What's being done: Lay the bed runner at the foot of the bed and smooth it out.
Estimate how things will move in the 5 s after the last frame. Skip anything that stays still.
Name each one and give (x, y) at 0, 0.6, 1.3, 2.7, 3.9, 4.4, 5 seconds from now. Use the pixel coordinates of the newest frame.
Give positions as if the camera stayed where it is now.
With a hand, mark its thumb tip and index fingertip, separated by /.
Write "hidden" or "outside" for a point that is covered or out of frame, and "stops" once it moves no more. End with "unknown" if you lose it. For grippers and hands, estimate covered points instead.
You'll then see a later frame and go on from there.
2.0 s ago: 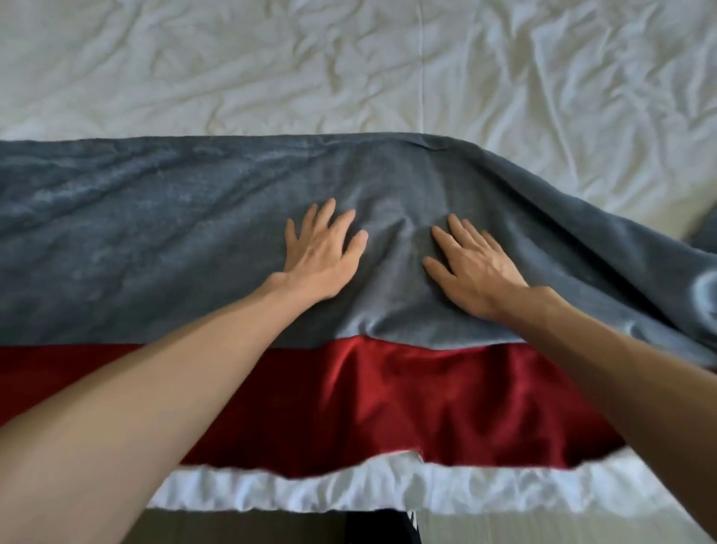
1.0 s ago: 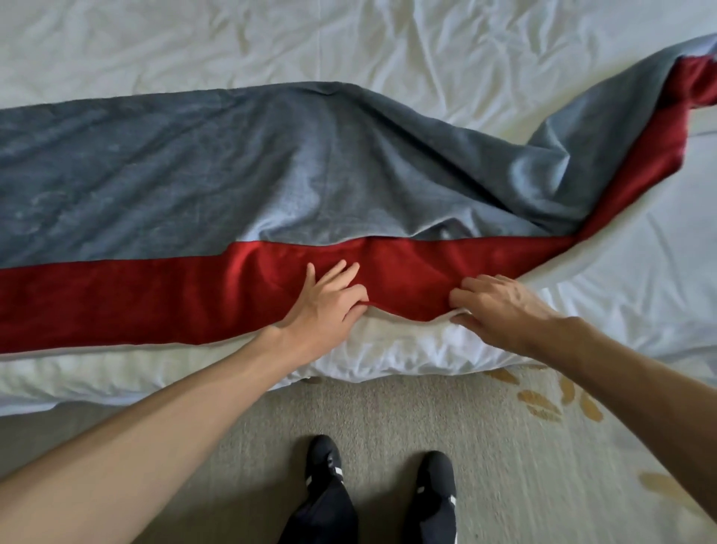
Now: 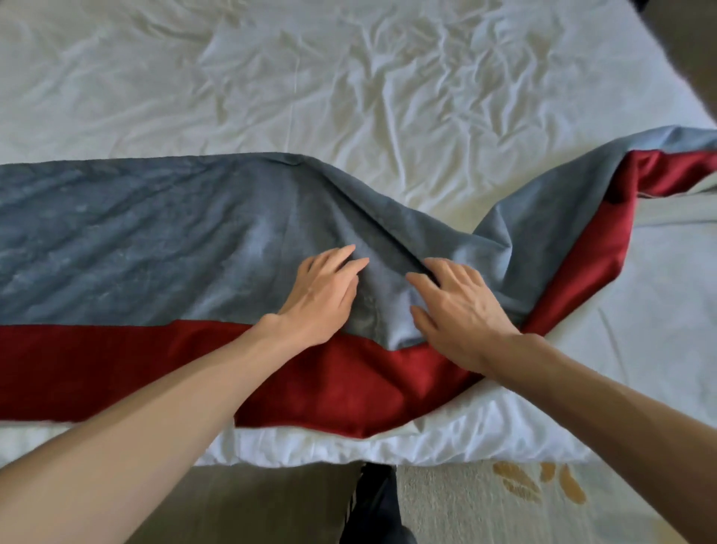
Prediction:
grey and red bed runner: (269, 280) (336, 291) (337, 297) (372, 268) (378, 284) (365, 271) (365, 271)
left hand: (351, 278)/(360, 257) (364, 211)/(375, 178) (387, 232)/(392, 204) (397, 151)/(395, 152) (424, 202)/(406, 176) (457, 264)/(456, 237) (544, 366)/(533, 344)
right hand: (417, 307)/(416, 274) (443, 222)/(444, 217) (416, 245)/(430, 236) (480, 154)/(511, 157) (443, 204)/(447, 175) (492, 261)/(482, 240) (608, 352)/(590, 337)

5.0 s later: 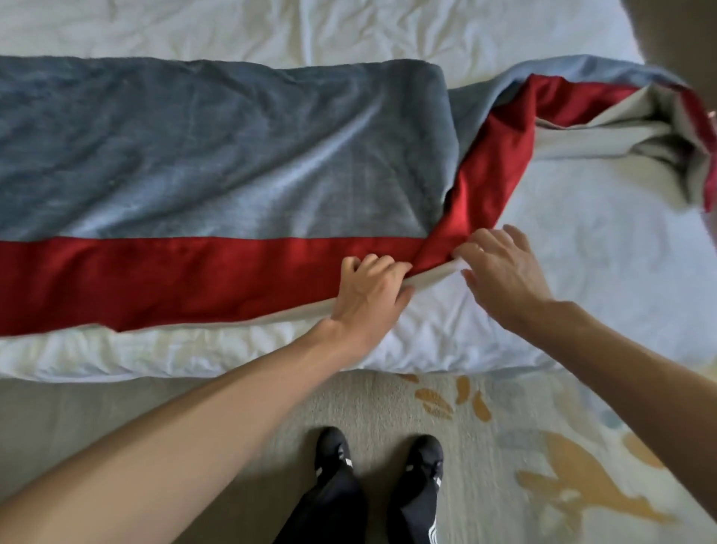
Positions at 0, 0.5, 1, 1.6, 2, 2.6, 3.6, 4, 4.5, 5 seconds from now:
grey and red bed runner: (280, 196) (293, 201) (332, 203) (332, 203) (341, 170) (390, 193) (426, 181) (438, 182) (466, 176) (448, 160)
left hand: (412, 283)/(408, 263) (419, 336)/(412, 336) (475, 254)/(466, 229) (479, 146)/(475, 131) (446, 122)/(450, 104) (430, 99)/(438, 90) (482, 102)/(461, 73) (500, 91)/(474, 68) (538, 91)/(518, 68) (566, 149)/(552, 111)
right hand: (475, 272)/(463, 258) (504, 361)/(485, 346) (522, 273)/(513, 251) (539, 169)/(531, 153) (490, 100)/(483, 81) (516, 77)/(515, 78) (568, 78)/(555, 88) (580, 78)/(583, 96) (611, 57)/(619, 74) (631, 150)/(611, 116)

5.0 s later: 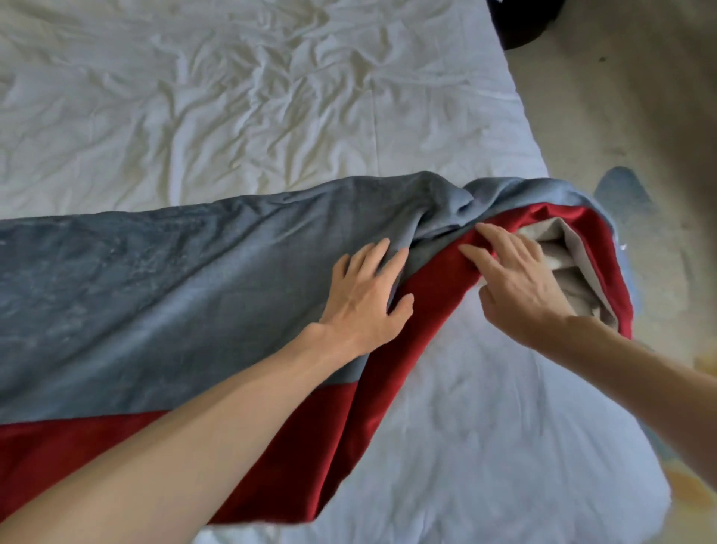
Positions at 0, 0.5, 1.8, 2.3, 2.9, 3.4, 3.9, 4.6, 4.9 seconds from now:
grey and red bed runner: (269, 325) (270, 343) (335, 357) (363, 357) (364, 338) (364, 338) (364, 338) (368, 326) (418, 348)
left hand: (409, 297)/(399, 249) (402, 356)/(406, 347) (508, 479)/(502, 413) (520, 471)/(493, 398) (531, 363)/(495, 307) (520, 286)/(482, 243) (535, 282)/(485, 254) (555, 316)/(493, 322) (581, 330)/(522, 327)
right hand: (496, 286)/(470, 248) (465, 397)/(451, 351) (588, 536)/(607, 535) (583, 518)/(589, 513) (619, 436)/(596, 372) (592, 321)/(569, 266) (509, 228)/(477, 200) (531, 211)/(524, 207) (569, 216)/(565, 208)

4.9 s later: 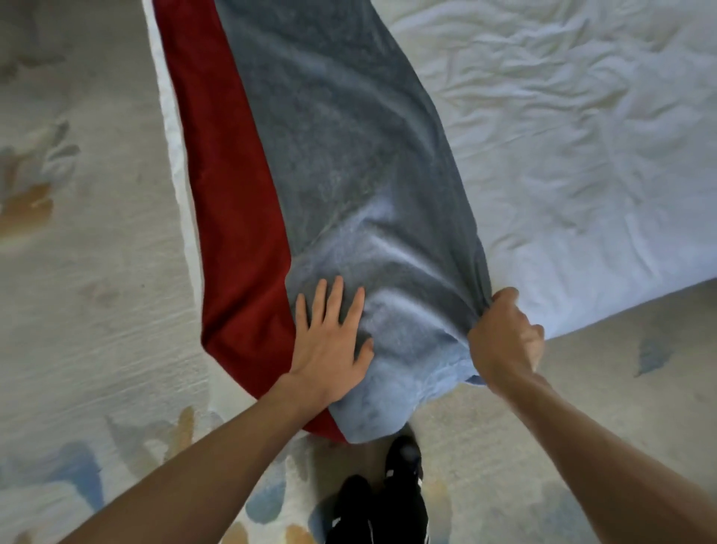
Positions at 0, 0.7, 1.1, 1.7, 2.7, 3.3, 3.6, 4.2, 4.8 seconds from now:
grey and red bed runner: (308, 191) (326, 215) (335, 215) (335, 215) (329, 231) (322, 243) (327, 241) (336, 249) (340, 252)
left hand: (371, 338)/(358, 286) (357, 363)/(364, 350) (336, 349)/(337, 322) (228, 352)/(207, 325) (257, 380)/(242, 373) (277, 451)/(265, 454) (284, 446)/(280, 451) (263, 482)/(263, 484) (245, 437)/(228, 419)
right hand: (493, 322)/(497, 310) (521, 305)/(526, 309) (463, 315)/(472, 292) (289, 378)/(279, 330) (264, 367)/(266, 370) (249, 387)/(244, 399) (249, 384)/(251, 393) (287, 416)/(276, 406) (314, 403)/(304, 388)

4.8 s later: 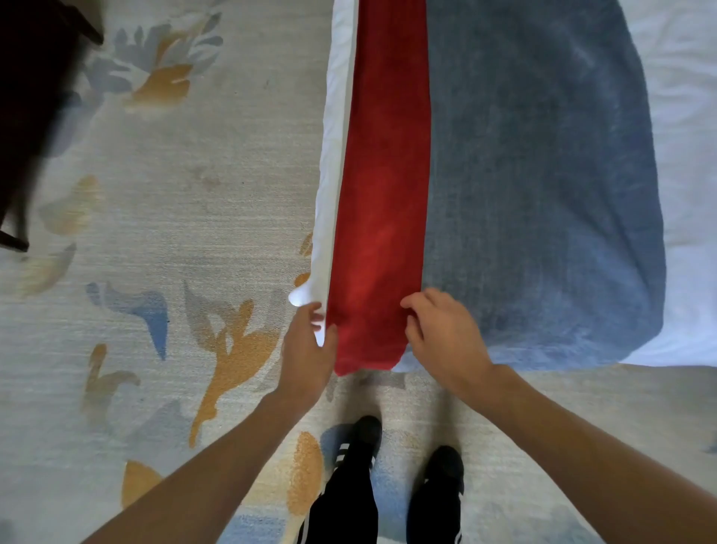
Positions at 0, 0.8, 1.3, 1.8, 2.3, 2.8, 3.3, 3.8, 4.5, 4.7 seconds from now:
grey and red bed runner: (493, 179) (499, 161) (493, 158) (477, 136) (477, 136) (477, 136) (477, 136) (477, 136) (490, 91) (494, 88)
left hand: (334, 321)/(322, 302) (426, 289)/(420, 231) (417, 252)/(392, 200) (410, 255)/(399, 204) (471, 155)/(487, 115) (538, 120)/(572, 91) (550, 120)/(583, 94) (564, 107)/(603, 93) (644, 46)/(619, 41) (620, 57)/(621, 50)
right hand: (411, 315)/(402, 300) (454, 290)/(469, 245) (481, 257)/(513, 224) (471, 216)/(520, 208) (472, 215)/(523, 207) (469, 218)/(520, 211) (469, 216)/(522, 210) (502, 203)/(537, 213) (623, 158)/(622, 155) (631, 139)/(642, 146)

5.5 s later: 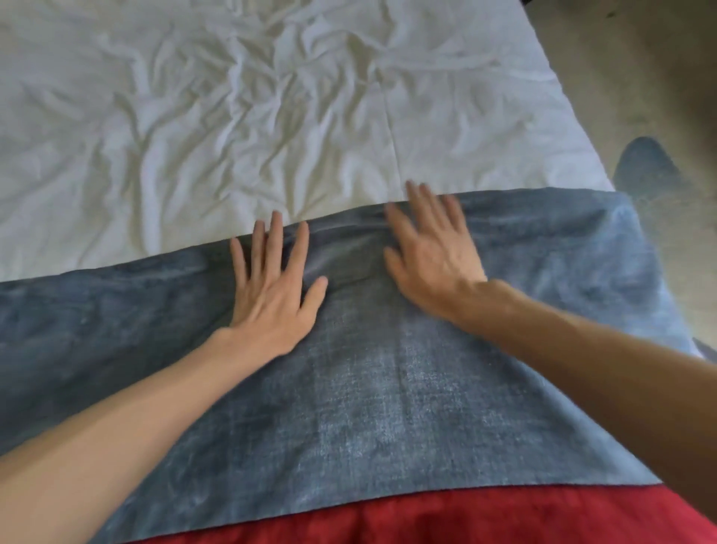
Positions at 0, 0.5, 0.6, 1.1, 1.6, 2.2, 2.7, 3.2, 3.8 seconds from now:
grey and red bed runner: (336, 393) (310, 420) (304, 421) (299, 440) (281, 456) (247, 490) (238, 507) (229, 525) (230, 504)
left hand: (320, 278)/(300, 224) (302, 326)/(288, 295) (294, 344)/(284, 331) (303, 384)/(291, 341) (292, 523)/(277, 480) outside/(268, 514) outside outside outside
right hand: (391, 245)/(396, 197) (373, 325)/(388, 285) (386, 335)/(395, 315) (377, 367)/(384, 331) (380, 537)/(390, 486) outside/(382, 530) outside outside outside

